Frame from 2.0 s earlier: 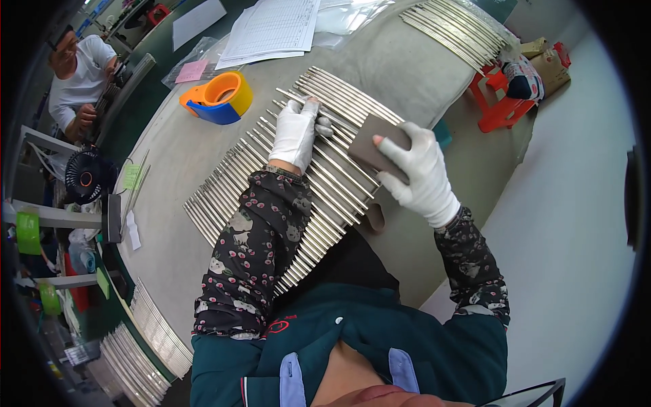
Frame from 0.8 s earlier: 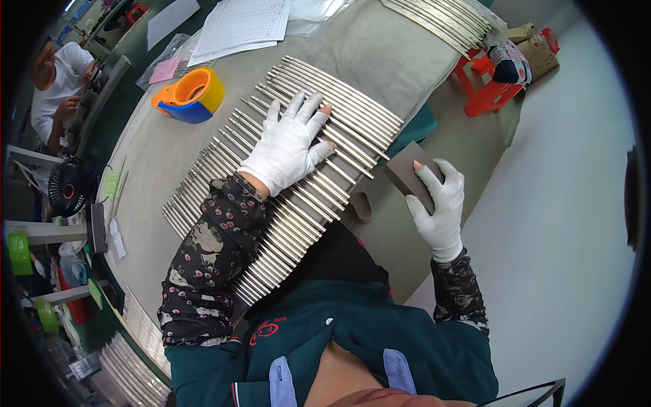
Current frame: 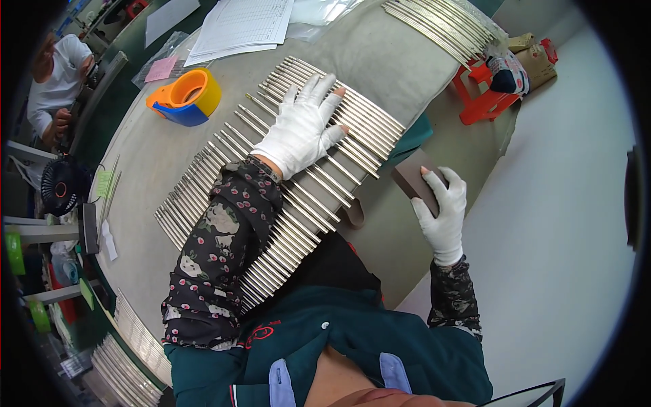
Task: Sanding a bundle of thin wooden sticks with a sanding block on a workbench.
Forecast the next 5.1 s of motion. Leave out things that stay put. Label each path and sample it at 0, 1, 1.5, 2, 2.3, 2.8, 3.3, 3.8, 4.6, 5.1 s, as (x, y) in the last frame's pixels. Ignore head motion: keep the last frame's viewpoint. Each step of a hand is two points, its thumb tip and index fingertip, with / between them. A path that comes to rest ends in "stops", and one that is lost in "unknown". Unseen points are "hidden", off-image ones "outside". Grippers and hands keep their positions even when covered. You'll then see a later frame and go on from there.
dark brown sanding block: hidden (395, 193) (409, 200) (423, 190) (427, 186) (424, 189) (419, 191) (359, 213) (319, 218) (367, 171)
large row of thin shiny sticks: (289, 185) (287, 184) (280, 183) (267, 180) (267, 183) (265, 184) (262, 186) (259, 191) (259, 202) (263, 184)
left hand: (345, 128)/(338, 89) (275, 129)/(267, 87) (309, 191)/(310, 131) (341, 232)/(352, 176) (343, 296)/(360, 238) (328, 293)/(340, 232) (323, 292)/(332, 240) (322, 293)/(331, 241) (229, 161)/(201, 123) (309, 301)/(308, 248)

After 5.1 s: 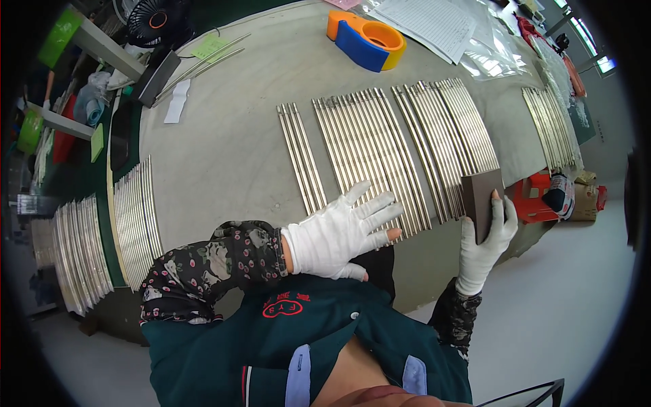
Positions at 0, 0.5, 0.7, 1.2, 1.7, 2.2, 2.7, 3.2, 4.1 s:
dark brown sanding block: (483, 201) (511, 136) (512, 144) stops
large row of thin shiny sticks: (392, 158) (384, 163) (375, 168) (352, 176) (336, 181) (325, 181) (324, 181) (291, 193) (296, 188)
left hand: (363, 279)/(396, 232) (355, 284)/(383, 240) (312, 295)/(337, 250) (264, 252)/(238, 193) (267, 252)/(241, 192) (270, 251)/(244, 194) unknown
right hand: (462, 219)/(494, 194) (503, 143)/(523, 136) (447, 173)/(461, 130) (363, 236)/(355, 161) (435, 180)/(446, 136) (421, 193)/(432, 143) (347, 249)/(346, 182) (390, 202)/(408, 143) (375, 258)/(370, 200)

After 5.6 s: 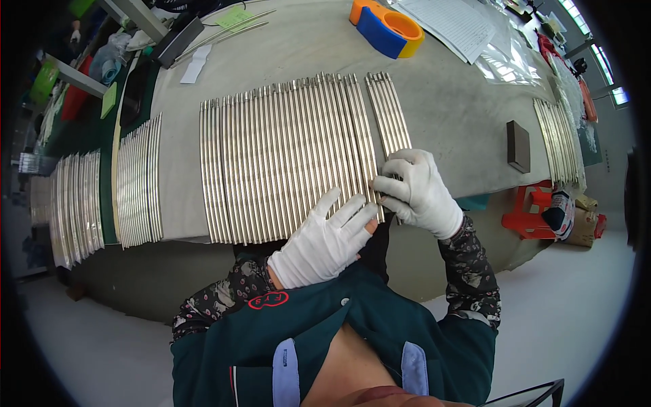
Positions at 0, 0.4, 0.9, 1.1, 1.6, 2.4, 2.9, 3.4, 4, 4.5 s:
large row of thin shiny sticks: (305, 158) (304, 158) (305, 156) (304, 158) (305, 158) (301, 157) (299, 156) (295, 157) (293, 155) (287, 154)
left hand: (357, 259)/(374, 225) (352, 254)/(368, 222) (344, 258)/(354, 227) (344, 258)/(351, 232) (330, 259)/(332, 231) (319, 258)/(321, 231) (311, 258)/(310, 231) (297, 257)/(290, 229) (285, 254)/(277, 226) (271, 245)/(253, 215)
right hand: (384, 201)/(380, 187) (380, 207)/(378, 190) (372, 215)/(365, 195) (365, 217)/(362, 198) (355, 223)/(347, 204) (334, 220)/(326, 204) (328, 218)/(312, 197) (309, 217)/(294, 196) (292, 213)/(280, 196) (280, 209)/(261, 192)

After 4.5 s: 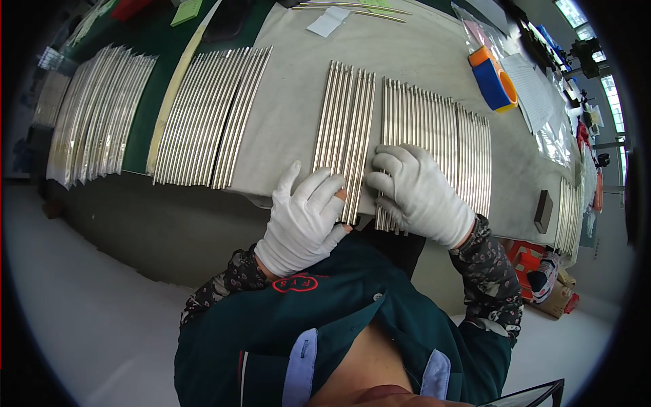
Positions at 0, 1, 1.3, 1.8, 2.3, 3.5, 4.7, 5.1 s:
small bunch of thin shiny sticks: hidden hidden (234, 117) (239, 103) (238, 104) (229, 110) (232, 96) (230, 88)
left hand: (346, 231)/(341, 197) (340, 217)/(319, 179) (336, 212)/(314, 175) (253, 159)/(240, 153) (250, 153)/(234, 150) (215, 148)/(203, 149) (217, 145)/(206, 133) (221, 149)/(213, 134)
right hand: (377, 200)/(371, 178) (350, 179)/(345, 161) (338, 170)/(332, 154) (333, 166)/(323, 147) (337, 168)/(325, 146) (340, 170)/(324, 144) (333, 168)/(322, 143) (332, 174)/(322, 148)

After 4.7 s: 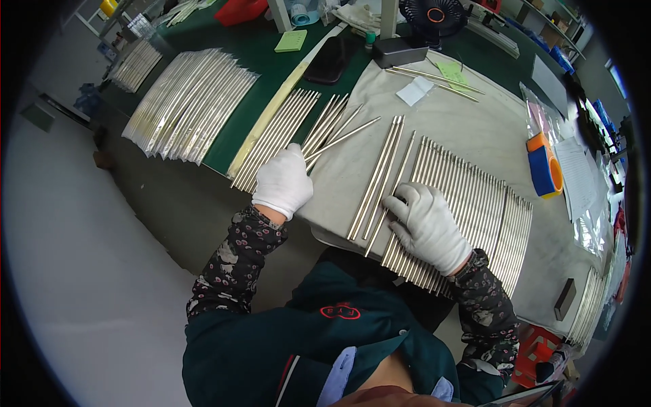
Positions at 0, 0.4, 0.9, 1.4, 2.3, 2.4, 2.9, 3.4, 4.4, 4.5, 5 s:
large row of thin shiny sticks: (456, 217) (456, 217) (463, 221) (454, 224) (452, 237) stops
small bunch of thin shiny sticks: (321, 137) (324, 129) (377, 172) (379, 172) (386, 181) (380, 185) (440, 173) stops
single thin shiny stick: hidden hidden hidden hidden hidden hidden (398, 199) (416, 197) (516, 287) stops
left hand: (297, 175)/(290, 161) (301, 180)/(296, 164) (357, 217)/(356, 170) (358, 242)/(378, 184) (389, 185)/(405, 167) (400, 151)/(410, 139) (410, 135)/(413, 132) (412, 129)/(409, 121) (537, 230)/(533, 236) stops
right hand: (392, 224)/(390, 201) (390, 229)/(388, 205) (380, 221)/(382, 181) (379, 241)/(385, 191) (366, 290)/(376, 245) (365, 285)/(374, 253) (371, 270)/(374, 255) (416, 261)/(420, 246) (490, 336)/(502, 324) (491, 335)/(505, 322) (551, 290)/(567, 293)

